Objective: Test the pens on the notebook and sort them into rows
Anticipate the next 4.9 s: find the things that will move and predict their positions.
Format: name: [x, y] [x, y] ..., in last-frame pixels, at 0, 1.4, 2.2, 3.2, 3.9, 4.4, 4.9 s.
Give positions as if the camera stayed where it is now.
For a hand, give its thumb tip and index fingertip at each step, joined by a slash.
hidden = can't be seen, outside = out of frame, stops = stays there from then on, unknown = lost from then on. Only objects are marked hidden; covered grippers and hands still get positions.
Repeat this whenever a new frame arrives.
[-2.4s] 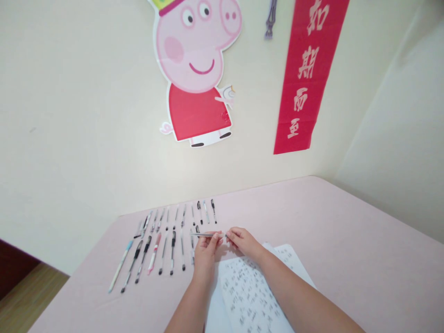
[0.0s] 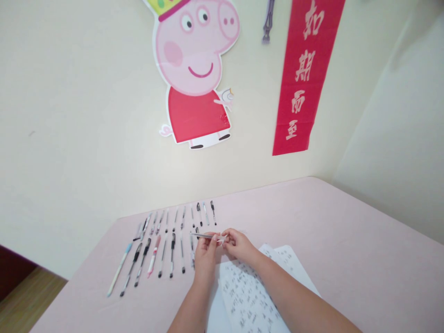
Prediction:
clear slim pen: [207, 237] [220, 237] [224, 228] [237, 230] [231, 225] hidden hidden
left hand: [217, 235]/[215, 235] [223, 240]/[225, 235] [205, 231]/[204, 227] [234, 245]/[232, 233] [229, 258]/[233, 252] [229, 258]/[231, 247] [230, 259]/[232, 248]
right hand: [222, 246]/[221, 238] [222, 247]/[223, 247] [232, 237]/[227, 234] [240, 236]/[240, 238] [231, 245]/[223, 233] [234, 245]/[225, 228] [267, 210]/[260, 202]

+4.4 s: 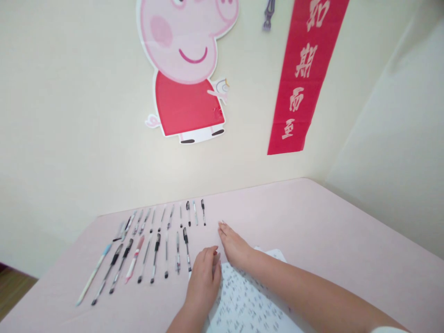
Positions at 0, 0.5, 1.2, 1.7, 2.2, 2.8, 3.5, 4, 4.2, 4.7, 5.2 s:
clear pen with black grip: [203, 212] [203, 212] [203, 212] [203, 212] [203, 212] [203, 212] [203, 212] [206, 214] [210, 218] [208, 241] [204, 250]
black pen cap: [203, 204] [203, 204] [203, 204] [203, 204] [203, 204] [203, 204] [203, 204] [204, 209] [208, 211] [202, 231] [201, 225]
notebook with handwritten pages: [248, 303] [248, 303] [248, 303] [248, 303] [254, 306] [252, 308] [243, 302] [238, 299] stops
left hand: [216, 263]/[219, 251] [216, 264]/[220, 252] [220, 261]/[224, 259] [220, 263]/[225, 261] [219, 262]/[222, 263] [217, 273]/[216, 278] [231, 281]/[238, 273] [226, 267]/[229, 272] [223, 261]/[224, 269] [203, 240]/[209, 237] [206, 232]/[206, 235]
right hand: [223, 248]/[214, 229] [259, 211]/[252, 203] [272, 199]/[267, 191] [255, 215]/[250, 216] [244, 266]/[245, 261] [249, 271]/[248, 271] [206, 223]/[209, 221] [207, 222]/[209, 225] [213, 226]/[214, 233] [216, 257]/[219, 263] [215, 253]/[216, 259]

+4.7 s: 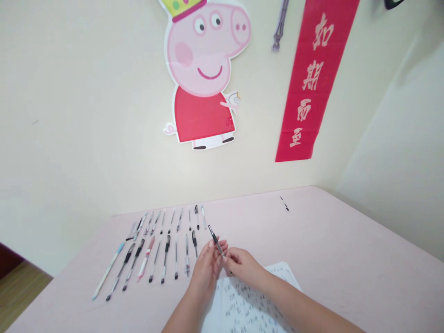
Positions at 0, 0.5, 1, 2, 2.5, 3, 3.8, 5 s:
clear pen with black grip: [218, 244] [214, 252] [225, 248] [226, 250] [226, 249] [223, 249] [225, 247] [229, 249]
black pen cap: [212, 233] [212, 227] [232, 239] [232, 244] [232, 244] [238, 237] [233, 239] [234, 239]
left hand: [213, 242]/[219, 240] [217, 234]/[216, 238] [229, 245]/[232, 245] [230, 248]/[235, 247] [230, 247]/[235, 246] [229, 249]/[229, 243] [231, 245]/[233, 243] [236, 250]/[234, 252]
right hand: [225, 260]/[229, 266] [225, 255]/[225, 262] [235, 240]/[232, 239] [233, 241]/[233, 244] [234, 241]/[234, 244] [244, 232]/[241, 235] [236, 239]/[235, 241] [236, 240]/[237, 242]

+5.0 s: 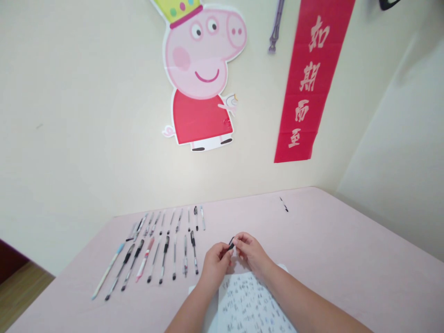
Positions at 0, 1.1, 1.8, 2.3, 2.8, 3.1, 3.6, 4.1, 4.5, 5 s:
black ink refill: hidden hidden [230, 235] [229, 235] [235, 238] [238, 237] [254, 231] [240, 247] [237, 241] [237, 235]
left hand: [234, 251]/[232, 253] [232, 249]/[234, 252] [226, 246]/[229, 246] [226, 247]/[228, 244] [230, 250]/[234, 244] [231, 251]/[232, 245] [224, 254]/[227, 251] [223, 252]/[230, 242] [224, 258]/[231, 240] [216, 246]/[220, 238]
right hand: [233, 240]/[235, 243] [234, 240]/[235, 242] [236, 240]/[233, 241] [235, 251]/[231, 252] [236, 235]/[236, 239] [241, 231]/[241, 236] [263, 217]/[262, 221] [245, 233]/[243, 231] [238, 245]/[235, 237] [222, 259]/[218, 244]

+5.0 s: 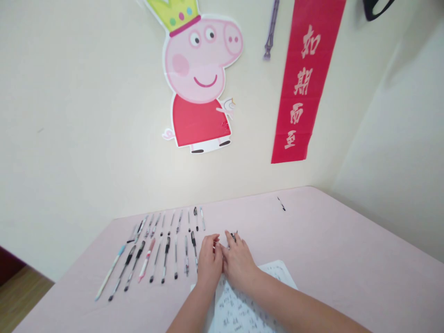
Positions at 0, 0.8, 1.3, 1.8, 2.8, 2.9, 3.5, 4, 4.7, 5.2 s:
clear pen with black grip: [230, 241] [232, 237] [233, 233] [258, 208] [264, 199] [264, 200] [267, 204] stops
black pen cap: [234, 238] hidden hidden hidden hidden hidden [270, 202] stops
clear pen with black grip and cap: [195, 251] [195, 251] [195, 251] [195, 251] [195, 251] [195, 251] [195, 251] [195, 251] [193, 236] [195, 236]
left hand: [217, 245]/[220, 237] [219, 247]/[222, 239] [222, 248]/[224, 241] [225, 251]/[228, 247] [226, 250]/[229, 250] [226, 250]/[229, 250] [225, 251]/[229, 250] [220, 250]/[226, 247] [200, 246]/[200, 240] [198, 248]/[202, 239]
right hand: [222, 257]/[218, 243] [234, 257]/[230, 242] [240, 251]/[232, 237] [264, 218]/[257, 210] [269, 208]/[263, 202] [269, 208]/[263, 202] [242, 236]/[238, 235] [226, 262]/[223, 259] [220, 267]/[221, 270] [219, 273]/[219, 275]

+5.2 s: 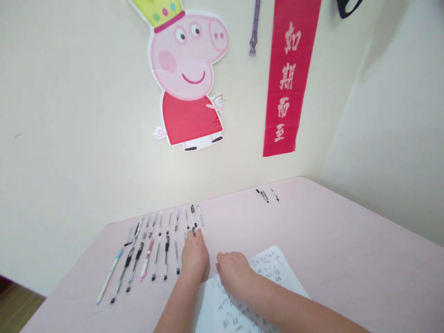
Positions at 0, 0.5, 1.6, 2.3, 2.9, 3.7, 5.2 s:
clear pen with black grip and cap: [194, 232] [197, 229] [219, 236] [218, 239] [217, 239] [217, 243] [222, 236]
left hand: [198, 243]/[201, 234] [197, 243]/[200, 233] [223, 237]/[224, 232] [222, 238]/[224, 238] [223, 237]/[226, 235] [221, 241]/[222, 243] [223, 238]/[226, 241]
right hand: [220, 264]/[220, 265] [219, 246]/[218, 250] [224, 228]/[221, 235] [222, 231]/[221, 235] [222, 230]/[222, 235] [231, 224]/[231, 223] [228, 225]/[228, 229]

